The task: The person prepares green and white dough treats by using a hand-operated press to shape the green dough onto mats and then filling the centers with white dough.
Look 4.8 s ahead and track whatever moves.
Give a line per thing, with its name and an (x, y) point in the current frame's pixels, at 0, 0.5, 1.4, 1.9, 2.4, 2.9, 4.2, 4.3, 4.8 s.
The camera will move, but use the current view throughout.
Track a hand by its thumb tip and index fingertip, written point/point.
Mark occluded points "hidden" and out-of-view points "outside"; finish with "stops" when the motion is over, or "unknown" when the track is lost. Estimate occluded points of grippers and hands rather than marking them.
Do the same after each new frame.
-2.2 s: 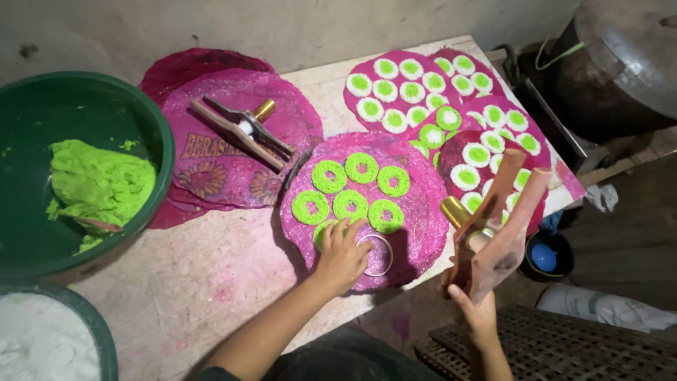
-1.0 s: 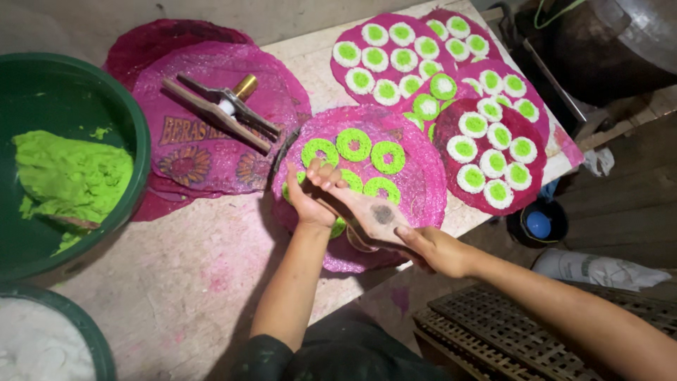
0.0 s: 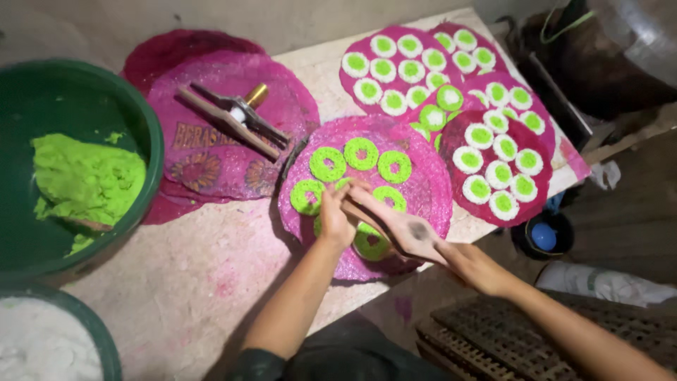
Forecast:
wooden dough press with reddish-brown handle and brass nozzle: (402, 229) (505, 222) (507, 217) (477, 199) (475, 203) (320, 293) outside outside outside
thin ring mold: (371, 242) (381, 237) (421, 231) (369, 242) stops
round pink mat with green dough rings: (365, 198) (365, 198) (365, 198) (368, 200) (367, 205) (350, 184) stops
short wooden spatula for green dough: (90, 223) (90, 223) (90, 223) (90, 223) (90, 223) (90, 223) (81, 204) (77, 202) (56, 194)
left hand: (333, 183)/(358, 183) (388, 261)/(380, 211) (406, 244)/(408, 214) (313, 257)/(288, 234) (279, 204)/(277, 182) (369, 311)/(374, 291) outside outside outside
right hand: (446, 248)/(450, 272) (529, 260)/(483, 254) (531, 260)/(488, 252) (496, 238)/(453, 234) (487, 240)/(441, 245) (362, 323)/(368, 265) (96, 219)/(86, 206) (104, 218)/(100, 209) (70, 181)/(74, 181)

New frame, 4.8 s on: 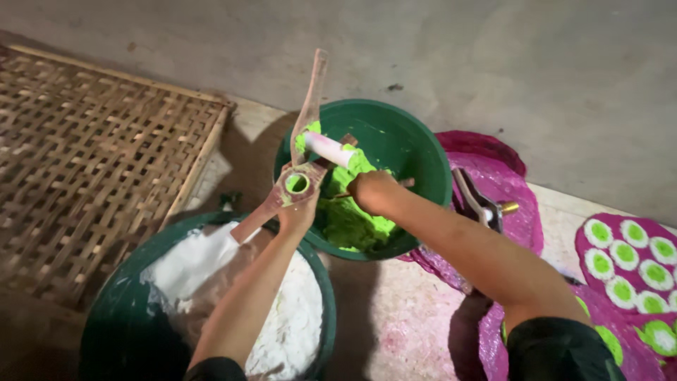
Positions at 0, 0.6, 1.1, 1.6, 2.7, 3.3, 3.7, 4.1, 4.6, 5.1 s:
wooden dough press with reddish-brown handle and brass nozzle: (300, 175) (298, 172) (344, 179) (365, 210) (356, 145) (448, 266) outside outside outside outside
round pink mat with green dough rings: (587, 333) (587, 333) (587, 333) (587, 333) (587, 333) (587, 333) (587, 333) (587, 333) outside (556, 365)
short wooden spatula for green dough: (341, 196) (368, 205) (398, 215) hidden (364, 210) (366, 237) stops
left hand: (319, 180)/(306, 167) (317, 176)/(305, 164) (352, 195)/(347, 177) (374, 242)/(370, 207) (339, 170)/(334, 139) (410, 300)/(430, 287) outside outside outside/(483, 354) (489, 318)/(481, 299)
right hand: (361, 197)/(358, 196) (377, 231)/(375, 232) (425, 222)/(409, 218) (394, 239)/(392, 233) (370, 222)/(370, 205) (549, 258)/(486, 191) outside outside outside outside

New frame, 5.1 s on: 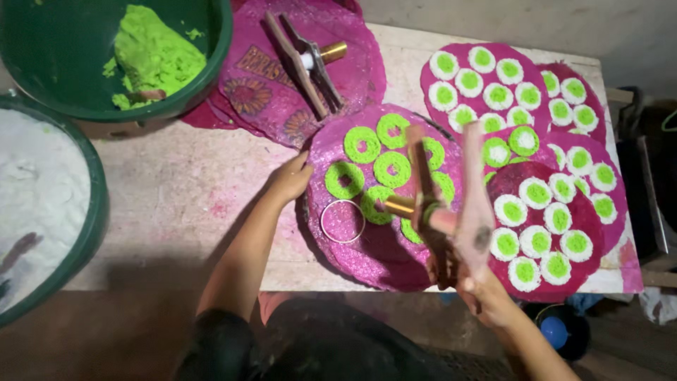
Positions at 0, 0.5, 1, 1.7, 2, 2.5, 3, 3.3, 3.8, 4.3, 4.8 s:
wooden dough press with reddish-brown handle and brass nozzle: (449, 216) (379, 207) (363, 197) (358, 190) (340, 189) (410, 197) (501, 204) (351, 143) (270, 125) (272, 133) (272, 133)
wooden dough press with dark handle and brass nozzle: (306, 62) (306, 62) (306, 62) (306, 62) (306, 62) (306, 62) (306, 62) (306, 62) (306, 62) (313, 36) (378, 121)
thin ring mold: (343, 221) (343, 221) (343, 221) (343, 221) (343, 221) (343, 221) (339, 213) (256, 203) (244, 213) stops
left hand: (314, 164)/(313, 148) (286, 162)/(306, 142) (273, 152)/(290, 146) (284, 144)/(295, 145) (259, 134)/(275, 137) (321, 166)/(332, 159) (351, 230)/(315, 187) (272, 214)/(228, 178) (214, 188)/(176, 158) (256, 102)/(244, 70) (305, 46)/(328, 58)
right hand: (474, 276)/(451, 253) (432, 232)/(410, 262) (402, 212)/(404, 221) (384, 208)/(397, 226) (364, 207)/(366, 210) (445, 217)/(442, 241) (533, 264)/(473, 235) (381, 192)/(358, 196) (265, 170)/(287, 136) (327, 79)/(347, 58) (417, 130)/(417, 168)

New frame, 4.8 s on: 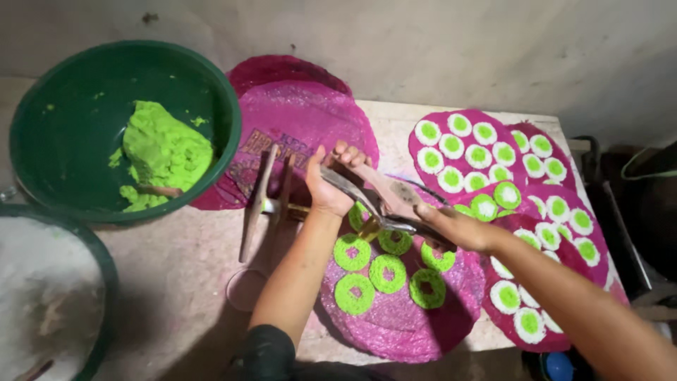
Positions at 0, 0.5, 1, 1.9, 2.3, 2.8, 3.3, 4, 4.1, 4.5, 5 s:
wooden dough press with dark handle and brass nozzle: (386, 201) (387, 195) (381, 218) (381, 246) (412, 259) (433, 236) (439, 229) (460, 212) (464, 211) outside outside
left hand: (316, 143)/(337, 151) (331, 150)/(341, 158) (323, 166)/(333, 172) (330, 192)/(340, 200) (366, 200)/(373, 212) (385, 175)/(392, 186) (383, 173)/(390, 184) (397, 224)/(386, 203) (391, 231)/(391, 193) outside outside
right hand: (421, 205)/(423, 237) (411, 208)/(417, 232) (415, 230)/(415, 259) (421, 263)/(427, 290) (441, 279)/(441, 281) (460, 254)/(456, 266) (456, 244)/(459, 245) (470, 240)/(467, 244) (471, 240)/(471, 243) outside/(416, 358) outside

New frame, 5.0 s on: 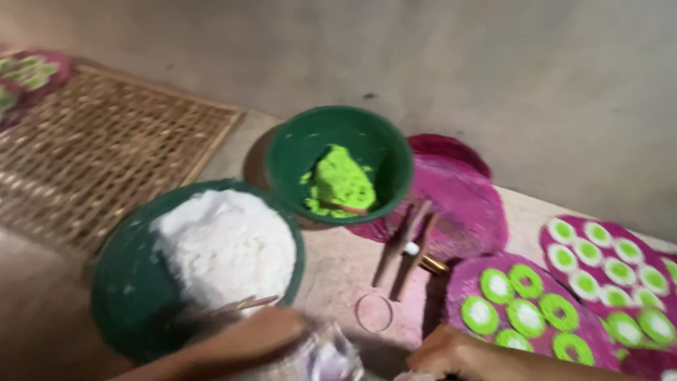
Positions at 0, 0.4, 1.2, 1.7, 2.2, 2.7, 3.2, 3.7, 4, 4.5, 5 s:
wooden dough press with dark handle and brass nozzle: (328, 358) (225, 227) (115, 268) (119, 262) (187, 242) (232, 229) (233, 231) (207, 203) (195, 196) (214, 213) (224, 232)
long wooden spatula for white dough: (243, 305) (238, 283) (228, 242) (257, 273) (251, 233) (220, 203) (248, 228) (250, 224) (270, 236) (278, 223) (253, 233)
left hand: (295, 346)/(299, 339) (211, 291)/(245, 261) (145, 259)/(113, 252) (144, 251)/(115, 247) (211, 246)/(201, 229) (250, 236)/(241, 227) (238, 248)/(219, 217) (217, 210)/(189, 186) (213, 205)/(186, 181) (205, 208)/(190, 182) (238, 251)/(235, 226)
right hand: outside/(449, 379) (295, 167)/(269, 151) (247, 235)/(243, 237) (294, 265)/(262, 273) (314, 226)/(283, 226) (286, 199)/(246, 191) (280, 222)/(263, 212) (269, 238)/(245, 206) (303, 242)/(292, 226) (309, 217)/(299, 212) (296, 235)/(272, 224)

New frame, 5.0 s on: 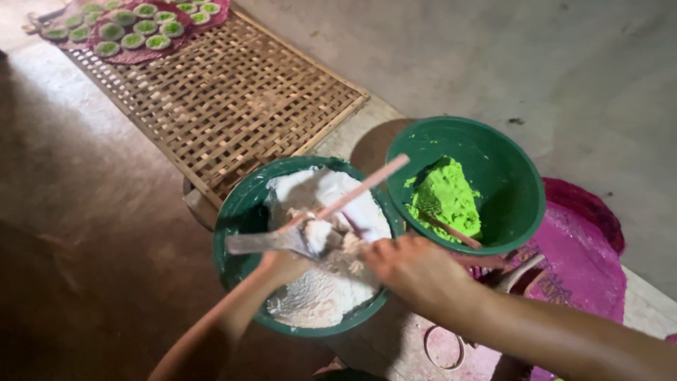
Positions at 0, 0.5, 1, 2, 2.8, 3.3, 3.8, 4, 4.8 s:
wooden dough press with dark handle and brass nozzle: (315, 228) (322, 233) (302, 216) (318, 195) (466, 281) outside outside outside outside
long wooden spatula for white dough: (349, 246) (348, 248) (353, 244) (374, 227) (341, 251) (319, 266) stops
left hand: (323, 251)/(326, 225) (331, 250)/(331, 213) (308, 241)/(306, 215) (290, 182)/(292, 155) (407, 323)/(423, 318) outside outside outside (572, 351)/(586, 366)
right hand: (397, 269)/(375, 248) (384, 264)/(374, 254) (393, 257)/(385, 248) (393, 243)/(388, 249) (463, 265)/(452, 228) outside outside outside outside

